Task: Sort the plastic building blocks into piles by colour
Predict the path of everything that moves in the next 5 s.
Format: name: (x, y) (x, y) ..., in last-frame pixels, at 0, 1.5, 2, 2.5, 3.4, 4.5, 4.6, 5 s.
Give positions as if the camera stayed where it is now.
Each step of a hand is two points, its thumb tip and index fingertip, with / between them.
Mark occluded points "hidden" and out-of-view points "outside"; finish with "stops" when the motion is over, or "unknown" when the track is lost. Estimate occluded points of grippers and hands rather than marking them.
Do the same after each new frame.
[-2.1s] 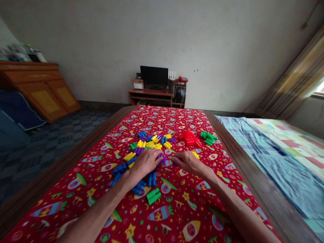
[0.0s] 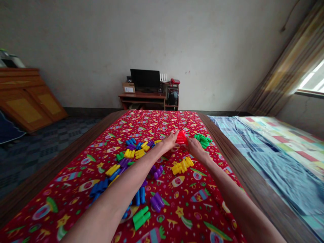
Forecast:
yellow block: (158, 142) (158, 143) (175, 149) (177, 162) hidden hidden hidden hidden
yellow block: hidden hidden (146, 146) (146, 149) (148, 156) hidden hidden hidden
yellow block: hidden hidden hidden hidden hidden (140, 155) (142, 152) (175, 160)
left hand: (179, 145)/(181, 131) (159, 152)/(164, 144) (173, 153)/(176, 144) (152, 146)/(156, 141) (151, 146)/(153, 152) (142, 160)/(142, 153) (146, 157)/(145, 150) (172, 166)/(173, 165)
right hand: (185, 144)/(185, 139) (182, 154)/(178, 155) (196, 150)/(195, 155) (192, 150)/(189, 154) (157, 182)/(155, 176) (192, 159)/(186, 154) (191, 154)/(187, 153) (176, 164)/(170, 162)

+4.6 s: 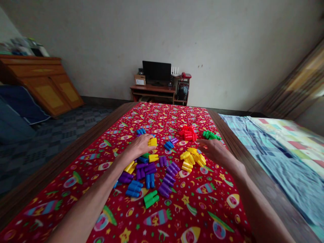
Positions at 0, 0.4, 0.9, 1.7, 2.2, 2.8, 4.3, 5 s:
yellow block: (152, 142) (184, 152) hidden hidden hidden hidden hidden hidden
yellow block: (126, 155) (126, 155) (126, 155) (126, 155) (126, 155) (126, 155) (146, 152) (181, 153)
left hand: (156, 147)/(155, 140) (181, 157)/(182, 157) (141, 145)/(141, 140) (162, 144)/(164, 141) (155, 156)/(155, 151) (182, 152)/(182, 146) (148, 157)/(151, 146) (131, 170)/(137, 160)
right hand: (200, 149)/(195, 147) (186, 155)/(180, 153) (197, 156)/(192, 152) (196, 151)/(202, 157) (200, 145)/(201, 149) (182, 155)/(177, 156) (190, 152)/(188, 151) (186, 154)/(182, 151)

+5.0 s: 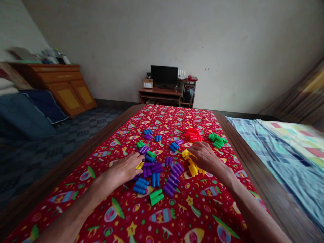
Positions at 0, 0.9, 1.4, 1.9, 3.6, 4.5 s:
yellow block: (140, 165) (164, 172) (194, 163) hidden hidden hidden
left hand: (138, 168)/(143, 160) (165, 168)/(166, 152) (170, 175)/(175, 166) (166, 180)/(171, 171) (171, 171)/(172, 158) (146, 151)/(148, 144)
right hand: (190, 155)/(187, 152) (164, 182)/(158, 168) (189, 162)/(189, 164) (174, 171)/(167, 168) (157, 183)/(152, 167) (222, 151)/(221, 154)

